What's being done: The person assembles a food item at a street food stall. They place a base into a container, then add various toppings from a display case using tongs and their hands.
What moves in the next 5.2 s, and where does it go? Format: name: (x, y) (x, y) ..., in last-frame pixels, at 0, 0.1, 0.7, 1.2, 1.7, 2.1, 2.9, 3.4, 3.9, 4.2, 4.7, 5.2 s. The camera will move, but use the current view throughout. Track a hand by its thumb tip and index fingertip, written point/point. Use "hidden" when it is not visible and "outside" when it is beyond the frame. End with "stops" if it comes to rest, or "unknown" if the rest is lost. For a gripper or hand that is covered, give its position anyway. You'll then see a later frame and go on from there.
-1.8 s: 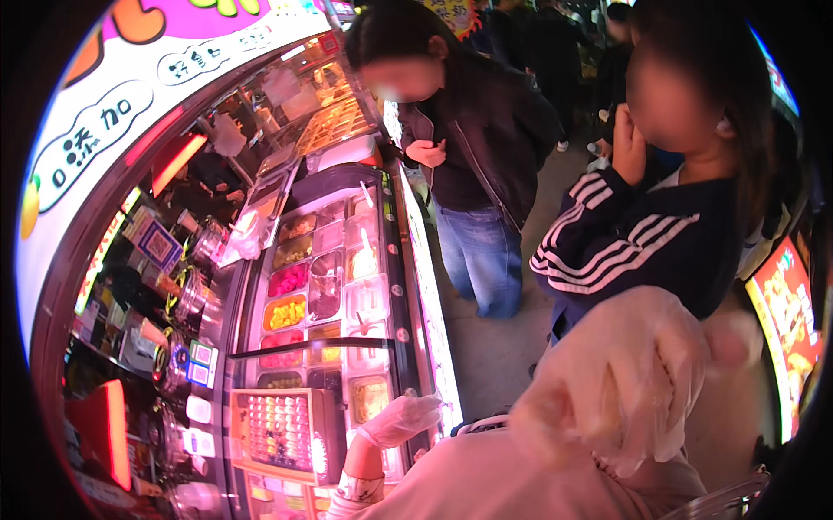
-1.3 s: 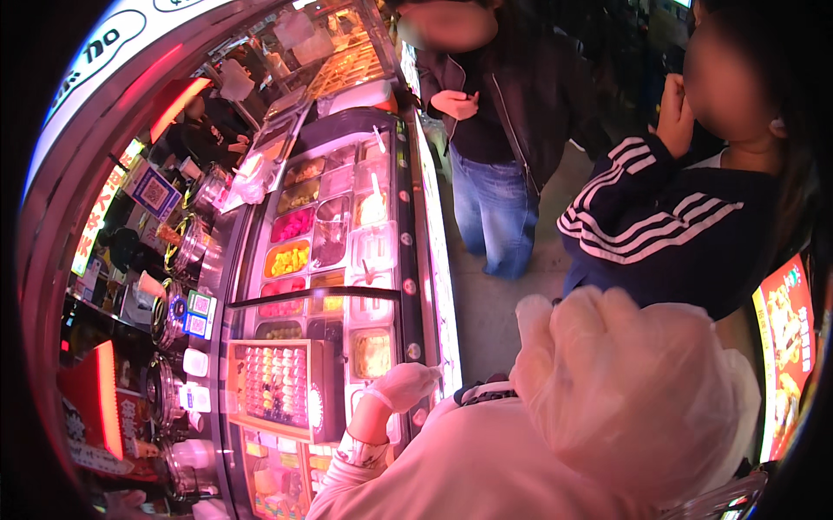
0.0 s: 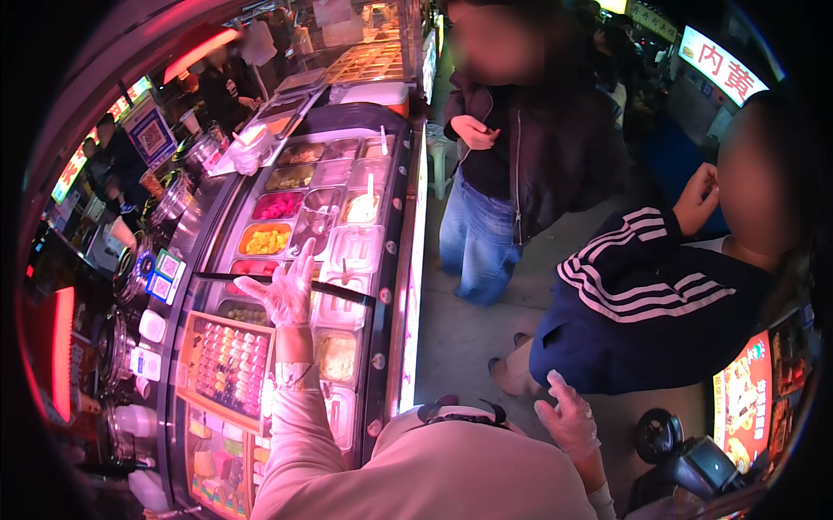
left hand: (239, 284)/(295, 253) (244, 281)/(302, 248) (319, 280)/(340, 292) (405, 388)/(405, 384) (420, 388)/(411, 385) (467, 388)/(463, 382) (479, 397)/(471, 390) (465, 393)/(461, 392) (458, 392)/(451, 394) (457, 387)/(440, 377) (459, 381)/(463, 378) (430, 348)/(398, 322)
right hand: (539, 409)/(554, 378) (536, 401)/(558, 362) (518, 400)/(532, 368) (455, 358)/(459, 351) (431, 375)/(437, 356) (464, 310)/(464, 314) (464, 318)/(464, 318) (451, 308)/(451, 310) (410, 314)/(409, 311) (409, 335)/(421, 333) (433, 377)/(433, 368) (469, 380)/(478, 385)

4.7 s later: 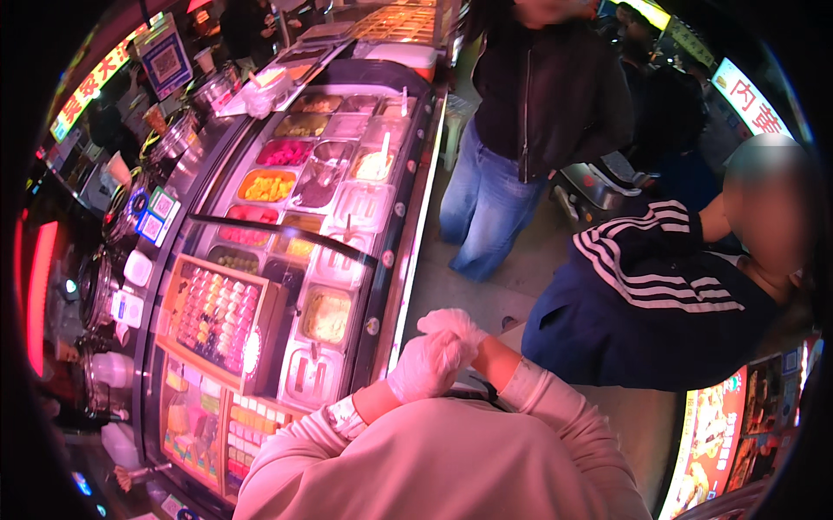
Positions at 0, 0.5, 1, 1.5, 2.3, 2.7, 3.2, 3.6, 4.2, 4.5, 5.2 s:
left hand: (459, 355)/(465, 352) (427, 317)/(396, 287) (428, 315)/(384, 290) (415, 415)/(362, 404) (434, 375)/(436, 375) (472, 337)/(473, 336) (472, 346)/(486, 353) (464, 365)/(488, 380) (544, 391)/(555, 411) (613, 355)/(632, 368) (731, 253)/(732, 292)
right hand: (428, 348)/(428, 338) (463, 355)/(471, 362) (515, 390)/(513, 391) (533, 415)/(532, 415) (526, 423)/(530, 422) (475, 435)/(486, 427) (484, 445)/(493, 443) (471, 467)/(476, 464) (511, 454)/(514, 463) (591, 428)/(592, 430) (682, 295)/(674, 287)

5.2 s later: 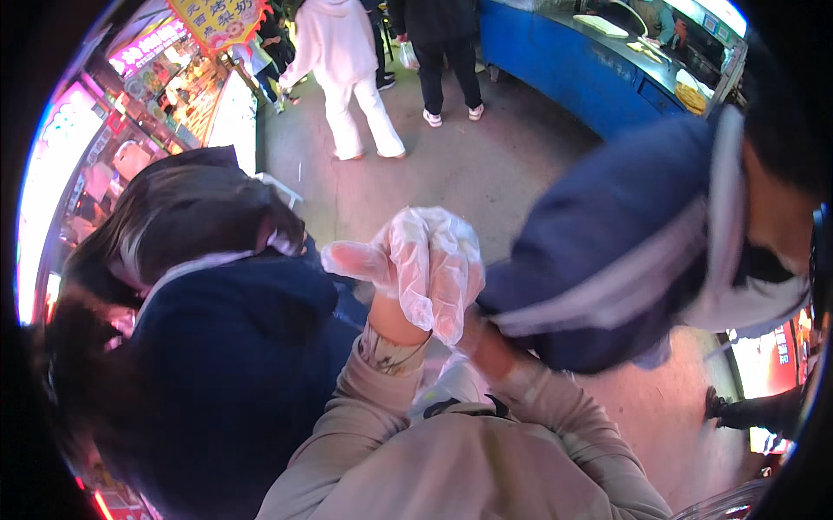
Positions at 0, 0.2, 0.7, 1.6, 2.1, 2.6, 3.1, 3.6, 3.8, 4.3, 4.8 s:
white cooler lid: (163, 219) (163, 219) (163, 219) (163, 219) (163, 219) (163, 219) (163, 219) (163, 219) (163, 222) (146, 198) (155, 197)
clear plastic sheet: hidden hidden hidden hidden hidden hidden hidden hidden hidden (163, 210) (179, 230)
left hand: (321, 241)/(404, 304) (340, 62)/(408, 48) (357, 78)/(409, 95) (280, 119)/(291, 108) (266, 130)/(272, 123) (231, 125)/(236, 123) (233, 140)/(236, 145) (158, 238)/(161, 244) (163, 235)/(168, 243) (137, 206)/(140, 209) (177, 225)/(172, 236)
right hand: (445, 276)/(419, 278) (409, 186)/(383, 185) (400, 133)/(390, 135) (295, 145)/(291, 153) (255, 148)/(259, 156) (222, 120)/(220, 122) (203, 135)/(200, 135) (203, 179)/(203, 183) (195, 190)/(196, 192) (177, 201)/(169, 205) (177, 218)/(177, 218)

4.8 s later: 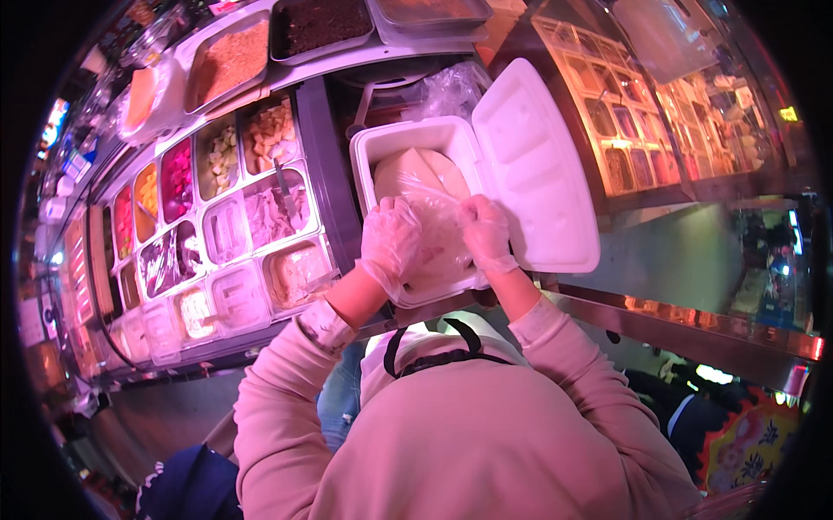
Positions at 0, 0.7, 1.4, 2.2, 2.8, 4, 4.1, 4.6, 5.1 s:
clear plastic sheet: (429, 214) (442, 223) (394, 214) (415, 218) (414, 204) (405, 210) (402, 213) (407, 212) (399, 206)
white dough ball: hidden hidden hidden hidden (453, 217) (431, 199) (420, 201) (427, 214) (454, 202)
left hand: (428, 238)/(406, 213) (441, 275)/(455, 259) (436, 221)/(437, 211) (418, 195)/(422, 195) (468, 250)/(453, 190) (448, 216)/(446, 190) (447, 219)/(438, 196) (444, 218)/(442, 204) (447, 217)/(444, 207)
right hand: (462, 212)/(463, 209) (534, 213)/(523, 222) (460, 288)/(452, 280) (441, 229)/(446, 183) (443, 218)/(444, 205) (450, 175)/(436, 185) (437, 150)/(415, 167) (460, 167)/(429, 168) (432, 200)/(434, 192)

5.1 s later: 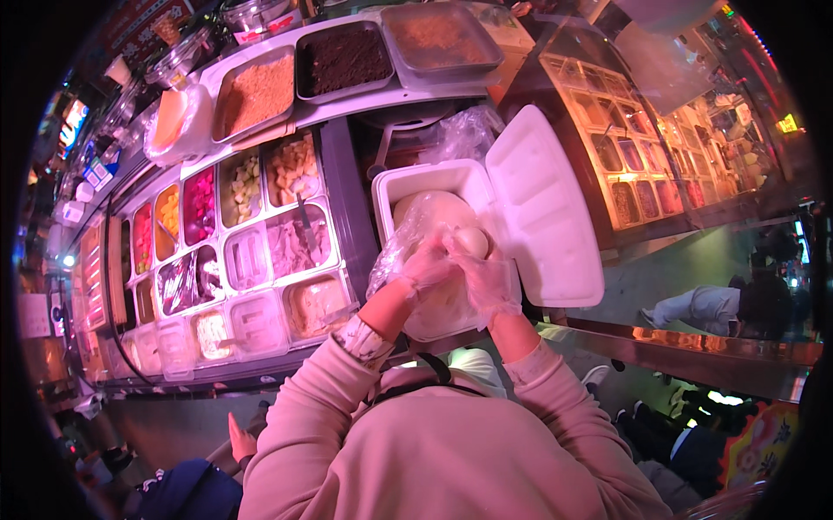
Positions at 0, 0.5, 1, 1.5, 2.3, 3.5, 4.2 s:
white cooler lid: (544, 208) (544, 208) (544, 208) (543, 212) (441, 236) stops
clear plastic sheet: (416, 244) (418, 244) (454, 269) (449, 235) hidden hidden hidden
white dough ball: (470, 242) (491, 296) (533, 315) (569, 332) (422, 451) (292, 327) (262, 358)
left hand: (462, 255)/(460, 246) (436, 256)/(446, 236) (463, 284)/(459, 259) (488, 259)/(482, 243) (421, 456)/(402, 401) (279, 338)/(283, 309) (261, 371)/(265, 331)
right hand: (449, 240)/(451, 233) (472, 321)/(460, 292) (535, 309)/(529, 281) (560, 334)/(604, 269) (424, 454)/(392, 445) (287, 279)/(271, 316) (280, 368)/(244, 349)

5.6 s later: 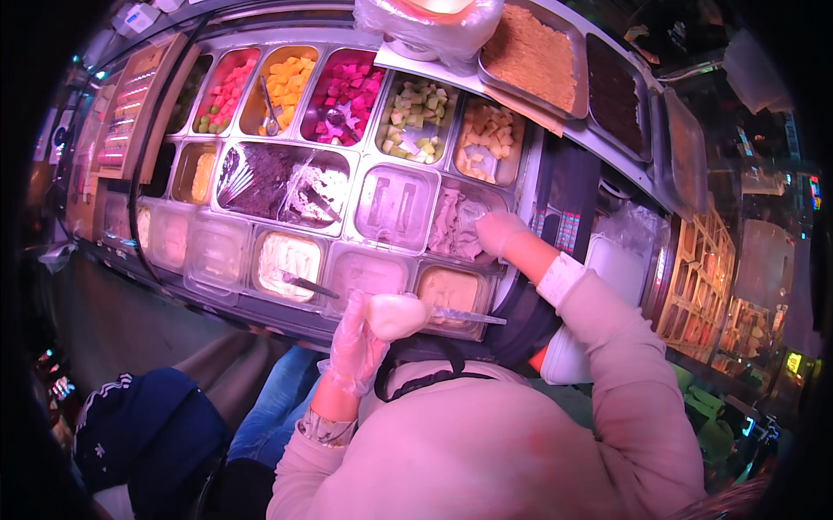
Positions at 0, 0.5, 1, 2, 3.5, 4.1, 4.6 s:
white dough ball: (397, 316) (411, 265) (436, 251) (363, 322) (366, 377) (402, 331) (404, 339)
dark-handled metal spatula: (479, 224) (492, 239) (460, 262) (475, 229) (477, 226) (480, 305) (432, 356)
left hand: (353, 291)/(399, 292) (385, 250)/(408, 244) (436, 240)/(451, 227) (356, 314)/(366, 304) (378, 387)/(358, 356) (350, 331)/(391, 299) (408, 338)/(396, 313)
right hand: (483, 234)/(485, 235) (520, 244)/(519, 255) (494, 297)/(480, 265) (485, 243)/(487, 240) (486, 248)/(482, 242) (507, 323)/(496, 319) (467, 365)/(451, 351)

